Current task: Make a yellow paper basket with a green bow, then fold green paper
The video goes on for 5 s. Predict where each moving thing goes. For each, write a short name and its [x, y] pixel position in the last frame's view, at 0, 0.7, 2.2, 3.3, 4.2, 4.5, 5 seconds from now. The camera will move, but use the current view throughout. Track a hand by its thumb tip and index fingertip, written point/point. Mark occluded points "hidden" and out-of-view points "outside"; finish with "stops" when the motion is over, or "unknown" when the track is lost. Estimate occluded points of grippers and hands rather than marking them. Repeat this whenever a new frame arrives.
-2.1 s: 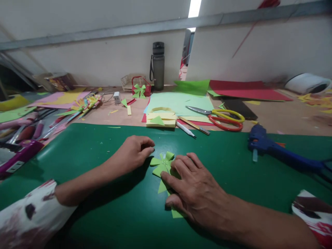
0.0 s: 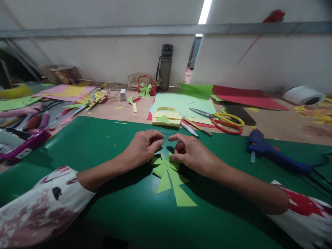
green paper bow: [167, 168] [169, 147] [168, 153] [168, 151] [172, 153] stops
left hand: [163, 142]/[165, 142] [175, 147]/[171, 151] [172, 149]/[168, 155] [173, 150]/[170, 153] [175, 153]/[177, 140] [177, 154]/[178, 142] [175, 156]/[177, 144]
right hand: [172, 157]/[166, 142] [176, 140]/[174, 130] [175, 145]/[169, 148] [180, 145]/[170, 147] [174, 145]/[170, 133] [175, 148]/[170, 133] [175, 151]/[171, 134]

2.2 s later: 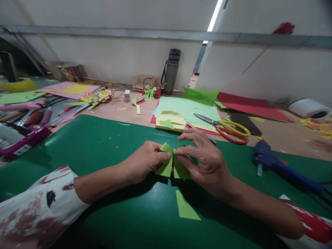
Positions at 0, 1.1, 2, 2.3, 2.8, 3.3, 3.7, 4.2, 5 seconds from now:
green paper bow: [173, 160] [172, 158] [176, 160] [177, 161] [176, 162] [178, 160] [177, 162] [178, 167] [177, 161]
left hand: [177, 156]/[172, 163] [179, 157]/[174, 160] [180, 161]/[182, 147] [182, 162]/[183, 149] [180, 164]/[182, 151] [186, 163]/[179, 158] [181, 162]/[177, 161] [182, 167]/[180, 164] [184, 161]/[181, 159]
right hand: [180, 153]/[174, 156] [185, 153]/[175, 154] [179, 153]/[175, 139] [180, 155]/[175, 139] [180, 159]/[176, 140] [177, 153]/[176, 140] [180, 159]/[177, 140] [183, 157]/[176, 141] [185, 136]/[179, 138]

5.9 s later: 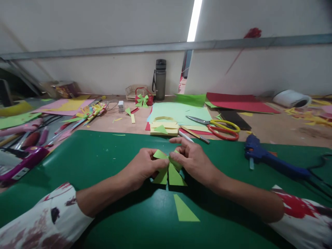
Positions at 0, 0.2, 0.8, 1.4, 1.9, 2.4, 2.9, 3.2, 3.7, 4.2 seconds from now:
green paper bow: [169, 167] [168, 169] [170, 163] [171, 160] [165, 164] [170, 163] [170, 164] [171, 160] [170, 163] [165, 157]
left hand: [171, 163]/[166, 165] [170, 165]/[167, 164] [175, 159]/[166, 156] [161, 142]/[159, 142] [155, 138]/[153, 152] [160, 146]/[154, 147] [146, 128]/[143, 145] [149, 133]/[149, 141] [168, 158]/[168, 157] [162, 152]/[158, 154]
right hand: [170, 153]/[168, 144] [169, 154]/[167, 145] [170, 160]/[168, 141] [173, 158]/[170, 140] [169, 160]/[168, 142] [174, 158]/[173, 143] [175, 159]/[174, 143] [175, 157]/[173, 142] [170, 155]/[167, 143] [174, 146]/[174, 144]

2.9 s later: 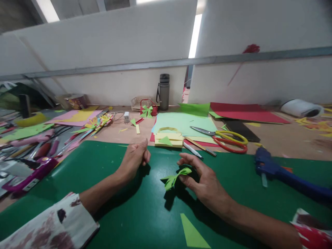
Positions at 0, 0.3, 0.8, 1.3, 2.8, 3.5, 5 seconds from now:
green paper bow: [175, 178] [176, 175] [175, 178] [170, 172] [170, 173] [172, 176] [181, 182]
left hand: [150, 141]/[148, 158] [154, 146]/[153, 154] [173, 173]/[173, 172] [167, 166]/[163, 167] [169, 164]/[164, 167] [171, 170]/[168, 170] [166, 152]/[163, 166]
right hand: [180, 174]/[179, 156] [180, 171]/[178, 155] [175, 170]/[172, 156] [178, 160]/[179, 158] [180, 163]/[186, 171] [179, 160]/[180, 162] [180, 163]/[181, 155]

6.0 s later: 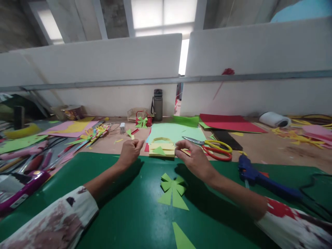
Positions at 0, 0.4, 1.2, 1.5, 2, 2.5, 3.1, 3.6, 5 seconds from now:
blue hot glue gun: [255, 176] [255, 176] [255, 176] [255, 176] [255, 176] [255, 176] [255, 176] [255, 176] [200, 177]
yellow paper basket: [162, 149] [161, 149] [163, 145] [164, 158] [164, 156] [163, 155] [162, 158] [164, 161] [164, 156]
left hand: [144, 142]/[141, 148] [155, 159]/[151, 136] [142, 136]/[151, 142] [153, 144]/[169, 156] [154, 146]/[164, 152] [155, 150]/[160, 150] [155, 153]/[160, 154] [155, 154]/[164, 156] [155, 150]/[162, 152]
right hand: [176, 150]/[174, 148] [170, 158]/[165, 140] [172, 150]/[168, 134] [175, 158]/[168, 142] [177, 155]/[167, 144] [173, 158]/[172, 139] [178, 157]/[177, 153] [173, 157]/[173, 151] [194, 185]/[187, 165]

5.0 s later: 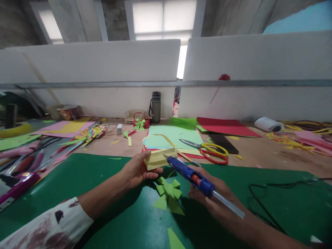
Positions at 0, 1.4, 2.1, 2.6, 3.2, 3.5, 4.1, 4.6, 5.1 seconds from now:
blue hot glue gun: [196, 180] [189, 187] [191, 185] [190, 187] [190, 185] [190, 188] [193, 187] [214, 164] [216, 173]
yellow paper basket: [161, 158] [163, 163] [163, 164] [164, 164] [164, 165] [164, 165] [164, 164] [161, 161] [159, 159]
left hand: [152, 152]/[159, 154] [155, 156]/[162, 159] [155, 156]/[162, 160] [155, 157]/[162, 160] [156, 158]/[164, 161] [156, 158]/[164, 161] [156, 158]/[163, 160] [153, 157]/[159, 157] [151, 154]/[156, 154]
right hand: [190, 188]/[183, 168] [188, 196]/[181, 175] [189, 194]/[182, 170] [188, 197]/[181, 173] [189, 194]/[183, 170] [190, 196]/[182, 172] [194, 196]/[185, 171] [224, 166]/[214, 150] [232, 176]/[212, 159]

